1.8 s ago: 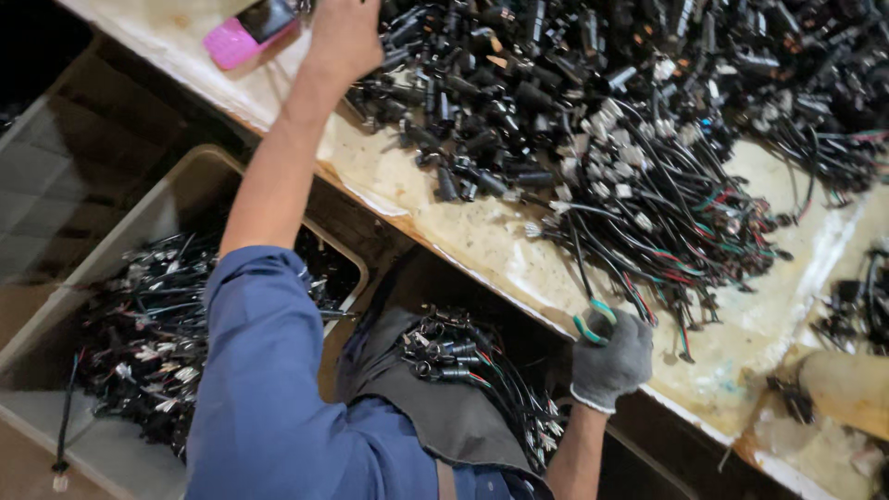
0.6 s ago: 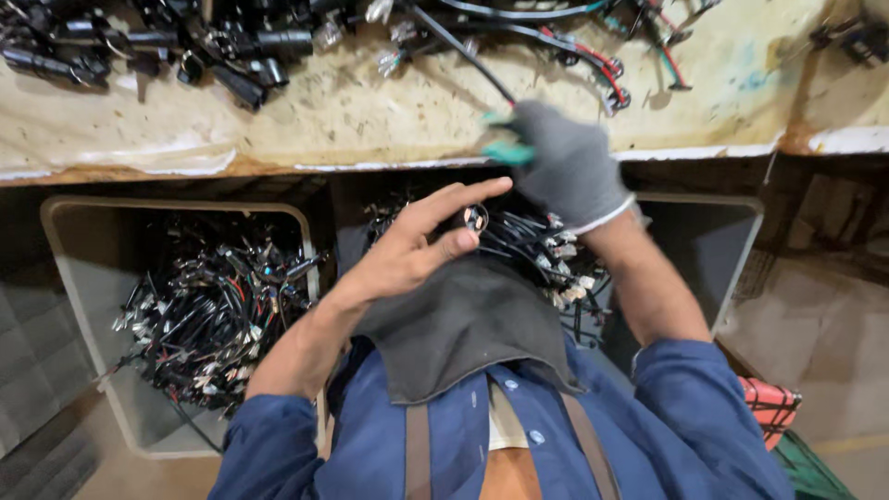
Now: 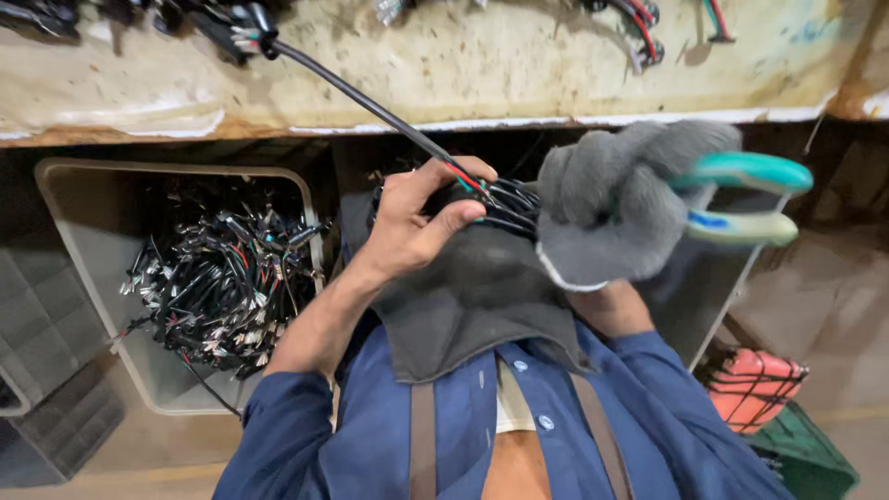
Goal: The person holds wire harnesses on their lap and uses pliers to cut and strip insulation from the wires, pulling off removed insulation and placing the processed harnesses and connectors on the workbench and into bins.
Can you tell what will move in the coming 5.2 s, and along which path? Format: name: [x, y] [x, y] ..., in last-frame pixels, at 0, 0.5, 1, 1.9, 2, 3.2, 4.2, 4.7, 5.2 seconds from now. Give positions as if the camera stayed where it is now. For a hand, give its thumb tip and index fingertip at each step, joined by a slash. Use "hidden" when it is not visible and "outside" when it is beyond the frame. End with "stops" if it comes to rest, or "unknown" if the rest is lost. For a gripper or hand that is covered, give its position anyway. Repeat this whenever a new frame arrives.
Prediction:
teal-handled pliers: [722, 197] [617, 67] [650, 65] [715, 229] [697, 137] [559, 84] [711, 199] [600, 43] [627, 46]
black wire harness: [368, 106] [517, 228] hidden hidden hidden hidden hidden hidden hidden
black wire harness: hidden hidden outside [418, 129] [418, 146] hidden hidden hidden hidden
black wire harness: hidden hidden hidden hidden hidden outside [387, 102] [524, 208] hidden
left hand: [481, 209]/[482, 176] [439, 228]/[471, 161] [302, 6]/outside [497, 244]/[501, 206] [504, 254]/[519, 165] [322, 7]/outside [482, 219]/[485, 182] [441, 234]/[474, 181] [239, 25]/outside
right hand: [555, 176]/[550, 185] [611, 72]/[632, 37] [621, 73]/[640, 68] [528, 192]/[546, 176] [544, 147]/[565, 129] [540, 89]/[570, 61] [540, 192]/[549, 173] [602, 63]/[615, 29] [614, 54]/[628, 30]

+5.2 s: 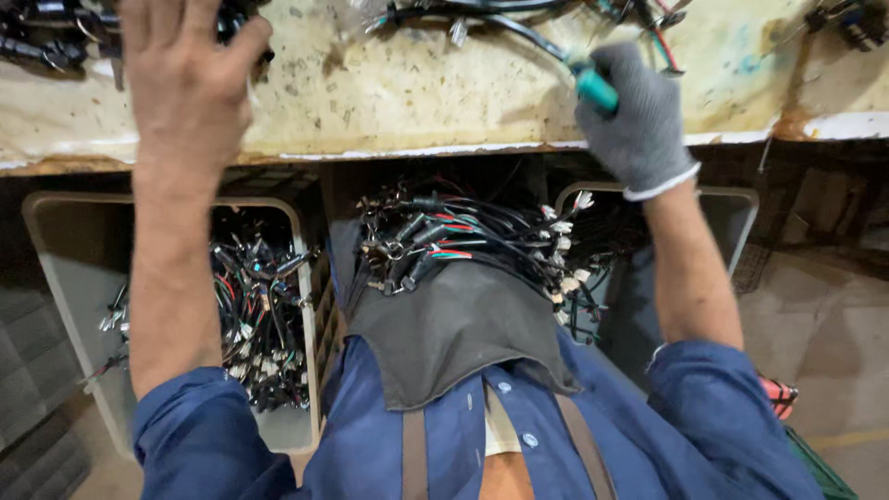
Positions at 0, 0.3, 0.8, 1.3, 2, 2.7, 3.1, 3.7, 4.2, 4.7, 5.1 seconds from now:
teal-handled pliers: [594, 83] [648, 115] [490, 277] [546, 228] [570, 88] [581, 68] [493, 142] [507, 145] [485, 255] [611, 200] [530, 151]
black ignition lock barrel: [233, 25] [373, 119] [446, 227] [444, 213] hidden hidden hidden hidden hidden hidden hidden
black wire harness: [500, 25] [454, 71] [375, 149] [375, 130] [509, 246] hidden hidden hidden hidden hidden hidden
black ignition lock barrel: hidden [193, 89] [193, 89] [193, 89] [193, 89] [236, 76] [410, 197] [403, 210] [438, 214] [445, 222] [414, 215]
black wire harness: hidden hidden hidden hidden hidden hidden [446, 77] [431, 50] [425, 89] stops
left hand: [236, 68]/[252, 40] [379, 162]/[389, 93] [464, 227]/[476, 216] [470, 217]/[477, 202] [428, 265]/[450, 197] [257, 103]/[234, 59] [404, 203]/[423, 165] [434, 200]/[437, 199] [464, 212]/[471, 198] [464, 228]/[462, 201] [442, 215]/[438, 205]
right hand: [583, 91]/[593, 69] [568, 132]/[579, 143] [472, 248]/[465, 242] [504, 209]/[511, 202] [579, 66]/[574, 66] [600, 84]/[593, 56] [524, 114]/[520, 76] [523, 148]/[521, 120] [479, 236]/[469, 217] [479, 200]/[493, 193] [456, 157]/[473, 155]

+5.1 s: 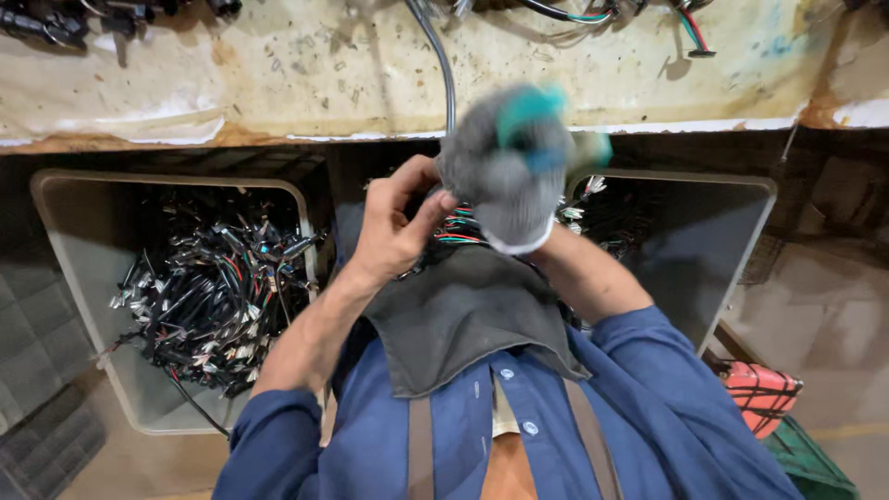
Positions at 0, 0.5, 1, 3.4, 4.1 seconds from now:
teal-handled pliers: [547, 135] [580, 23] [550, 124] [563, 158] [501, 267]
black wire harness: [442, 62] [505, 231] hidden hidden hidden
black wire harness: hidden hidden hidden [541, 41] [501, 151]
left hand: [453, 199]/[448, 189] [446, 235]/[440, 215] [294, 3]/outside [281, 23]/outside [478, 201]/[488, 182]
right hand: [470, 140]/[488, 138] [583, 53]/[581, 19] [562, 115]/[575, 95] [552, 128]/[573, 101] [512, 223]/[507, 205]

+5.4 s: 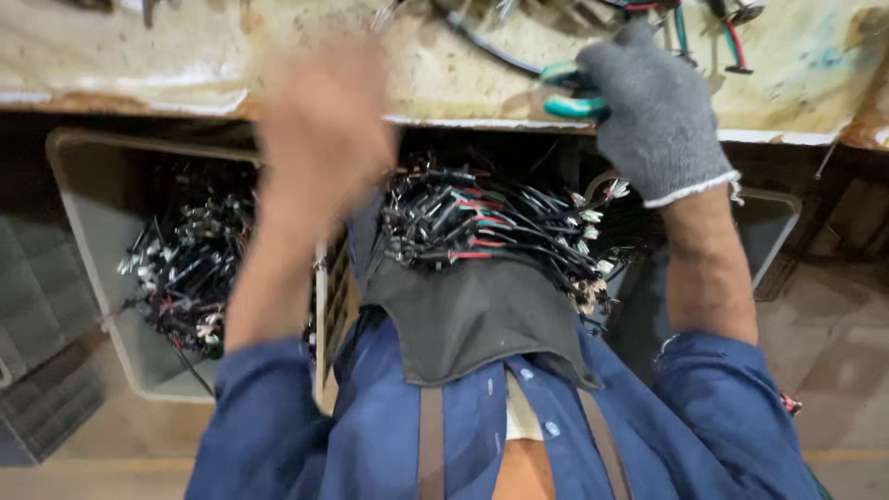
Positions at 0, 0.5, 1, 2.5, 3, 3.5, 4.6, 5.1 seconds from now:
teal-handled pliers: [572, 92] [556, 84] [579, 240] [586, 135] [643, 208] [793, 258] [577, 120] [545, 140]
black wire harness: [486, 49] [464, 26] [489, 82] hidden hidden hidden hidden hidden
black ignition lock barrel: hidden hidden hidden hidden [497, 183] [497, 212] hidden hidden
black wire harness: hidden hidden hidden [629, 56] [574, 95] [554, 111] [515, 257] hidden
right hand: [608, 98]/[596, 73] [579, 99]/[591, 62] [526, 205]/[534, 193] [587, 123]/[609, 107] [593, 153]/[602, 139] [562, 201]/[569, 195] [568, 123]/[582, 91] [522, 156]/[526, 120]

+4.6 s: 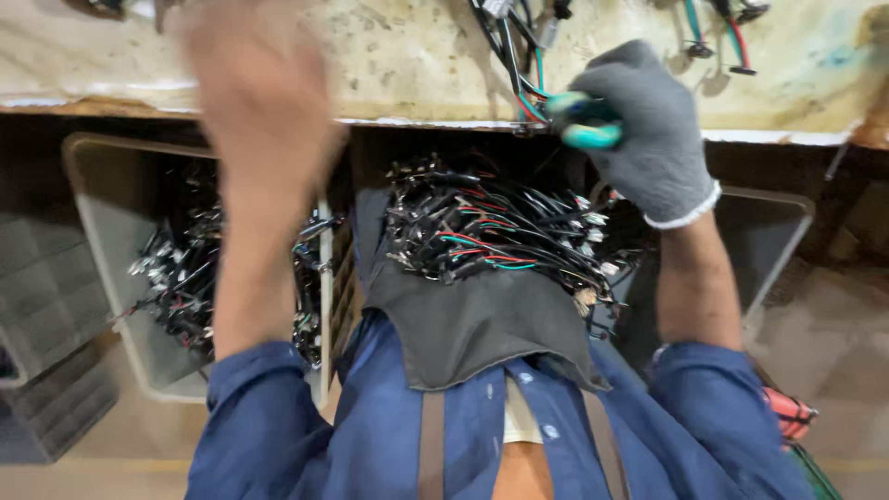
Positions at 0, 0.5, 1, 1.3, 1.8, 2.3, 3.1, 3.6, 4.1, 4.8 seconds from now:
teal-handled pliers: [583, 121] [551, 141] [667, 97] [634, 97] [704, 100] [649, 76] [696, 161] [625, 149] [567, 139] [607, 246]
black ignition lock barrel: hidden [273, 44] [464, 216] [455, 198] [459, 205] [500, 189] [473, 207] hidden hidden hidden
black wire harness: hidden hidden hidden hidden [611, 8] [572, 28] [464, 86] [616, 321] hidden hidden
black wire harness: hidden hidden hidden hidden hidden hidden hidden hidden [578, 10] [536, 68]
left hand: [323, 86]/[307, 57] [292, 65]/[258, 8] [469, 218]/[477, 189] [479, 201]/[479, 197] [480, 206]/[482, 195] [510, 197]/[526, 176] [496, 212]/[500, 184] [501, 271]/[526, 222] unknown
right hand: [575, 125]/[589, 92] [528, 157]/[532, 122] [689, 86]/[699, 49] [648, 100]/[645, 49] [650, 81]/[667, 58] [609, 104]/[610, 71] [504, 182]/[521, 149] unknown

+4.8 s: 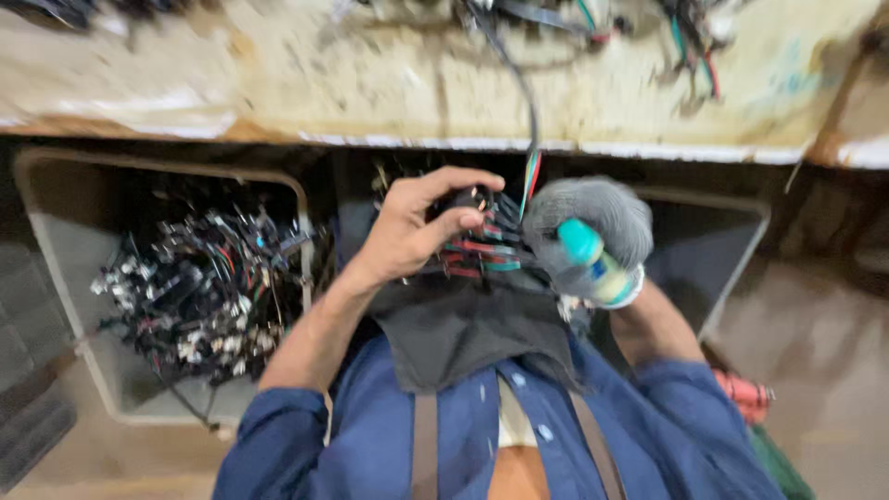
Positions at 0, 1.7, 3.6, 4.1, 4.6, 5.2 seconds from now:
teal-handled pliers: [592, 261] [550, 119] [534, 151] [622, 152] [579, 228] [565, 249]
black ignition lock barrel: hidden hidden hidden [425, 146] [473, 211] [481, 221]
black wire harness: hidden hidden [536, 43] [546, 96] [490, 98] [493, 111]
right hand: [529, 213]/[538, 194] [563, 133]/[584, 95] [542, 140]/[547, 122] [562, 140]/[580, 139] [501, 228]/[511, 220] [532, 226]/[542, 216]

